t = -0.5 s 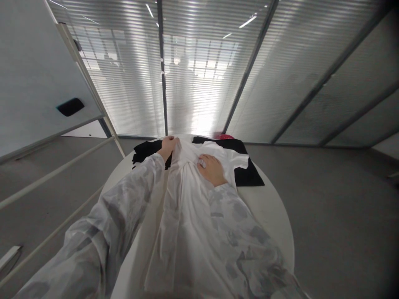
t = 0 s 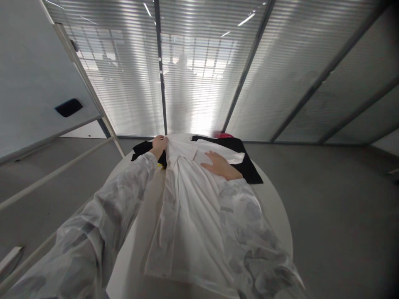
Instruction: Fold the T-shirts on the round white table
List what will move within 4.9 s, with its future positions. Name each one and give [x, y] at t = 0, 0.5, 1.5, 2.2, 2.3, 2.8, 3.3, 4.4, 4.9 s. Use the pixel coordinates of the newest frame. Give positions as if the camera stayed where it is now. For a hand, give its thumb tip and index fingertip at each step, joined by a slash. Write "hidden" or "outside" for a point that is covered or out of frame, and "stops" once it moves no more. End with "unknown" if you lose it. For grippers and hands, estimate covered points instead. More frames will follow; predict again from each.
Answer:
white T-shirt: [195, 195] [197, 195] [194, 194] [191, 197] [192, 197] [191, 196] [191, 196] [186, 197] [187, 197]
left hand: [167, 139]/[166, 139] [173, 140]/[168, 138] [180, 177]/[181, 166] [181, 161]/[176, 157] [182, 160]/[178, 155] [176, 154]/[175, 149] [206, 171]/[198, 172] [196, 165]/[193, 162] [194, 165]/[193, 161]
right hand: [202, 165]/[206, 154] [220, 157]/[229, 152] [200, 140]/[204, 130] [204, 168]/[205, 168] [205, 167]/[205, 168] [208, 182]/[213, 179] [214, 202]/[214, 200] [202, 268]/[197, 270] [204, 241]/[201, 239]

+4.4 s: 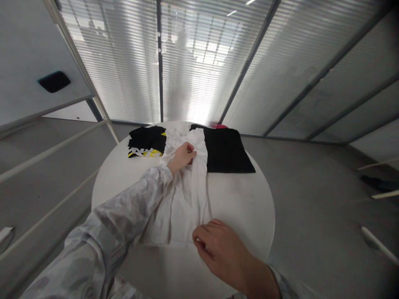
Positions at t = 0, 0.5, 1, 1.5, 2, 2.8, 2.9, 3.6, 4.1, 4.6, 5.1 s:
left hand: [194, 153]/[192, 150] [193, 152]/[192, 149] [176, 175]/[169, 171] [170, 213]/[169, 192] [168, 168]/[163, 172] [165, 154]/[162, 160] stops
right hand: [199, 243]/[195, 244] [201, 221]/[198, 219] [204, 187]/[206, 180] [200, 194]/[201, 197] [186, 176]/[192, 183] [174, 175]/[175, 175] [172, 174]/[174, 172] [177, 170]/[178, 171] [175, 170]/[176, 172] [180, 170]/[182, 172] [180, 172]/[181, 173]

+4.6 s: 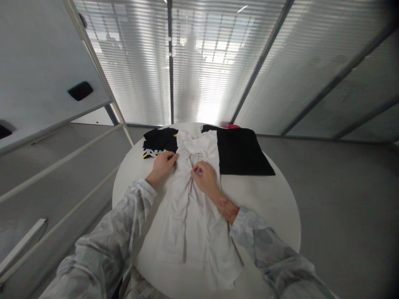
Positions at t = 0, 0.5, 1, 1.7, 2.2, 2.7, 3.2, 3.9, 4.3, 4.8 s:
right hand: [193, 171]/[195, 173] [193, 173]/[194, 174] [169, 230]/[175, 221] [162, 258]/[168, 254] [168, 240]/[171, 237] [181, 212]/[181, 214] [187, 218]/[187, 221] [187, 226]/[188, 227] [186, 197]/[183, 192] [199, 179]/[196, 174]

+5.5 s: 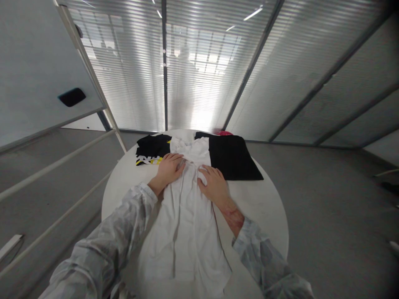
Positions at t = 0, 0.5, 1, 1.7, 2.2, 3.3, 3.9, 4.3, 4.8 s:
white T-shirt: [189, 193] [188, 193] [188, 193] [190, 192] [190, 193] [185, 186] [184, 186] [182, 188] [183, 197]
left hand: [185, 165]/[187, 160] [182, 162]/[182, 163] [190, 172]/[192, 165] [185, 146]/[183, 145] [187, 148]/[184, 143] unknown
right hand: [201, 178]/[198, 170] [200, 179]/[199, 170] [200, 179]/[198, 170] [201, 178]/[199, 170] [200, 179]/[199, 168] [200, 177]/[200, 166] [198, 196]/[196, 197] [211, 260]/[203, 240] [212, 240]/[212, 243]

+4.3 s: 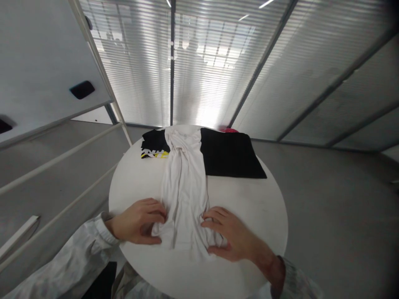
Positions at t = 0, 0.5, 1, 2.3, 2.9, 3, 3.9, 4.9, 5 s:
white T-shirt: [185, 181] [185, 189] [185, 180] [185, 172] stops
left hand: [160, 243]/[164, 229] [162, 236]/[157, 233] [170, 186]/[167, 182] [187, 169]/[186, 170] [195, 175]/[195, 168] [195, 175]/[196, 170] [184, 170]/[182, 166] [171, 158]/[167, 156] [171, 160]/[166, 156]
right hand: [209, 248]/[202, 229] [211, 230]/[210, 233] [202, 188]/[202, 181] [206, 180]/[207, 177] [207, 177]/[204, 168] [205, 178]/[202, 165] [209, 171]/[209, 171] [204, 174]/[207, 166] [202, 177]/[205, 165]

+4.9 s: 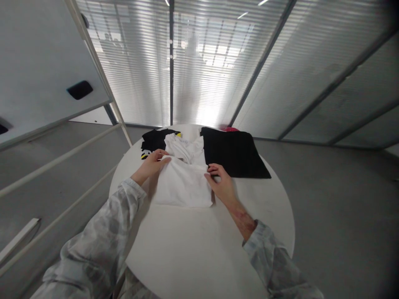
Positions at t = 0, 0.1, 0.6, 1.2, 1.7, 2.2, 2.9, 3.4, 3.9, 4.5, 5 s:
white T-shirt: [185, 171] [185, 172] [185, 186] [184, 189] [184, 208] stops
left hand: [171, 159]/[168, 156] [172, 161]/[167, 157] [169, 182]/[165, 175] [175, 168]/[167, 169] [174, 163]/[168, 168] [169, 155]/[165, 156] [166, 160]/[167, 158] [165, 157]/[165, 155] [166, 160]/[171, 153] [165, 155]/[163, 153] [167, 154]/[164, 148]
right hand: [207, 175]/[209, 166] [204, 179]/[207, 166] [207, 195]/[198, 181] [199, 187]/[196, 180] [201, 183]/[202, 187] [188, 161]/[185, 161] [178, 151]/[178, 154] [174, 156]/[173, 153] [171, 160]/[171, 158] [173, 158]/[173, 157] [172, 158]/[174, 152]

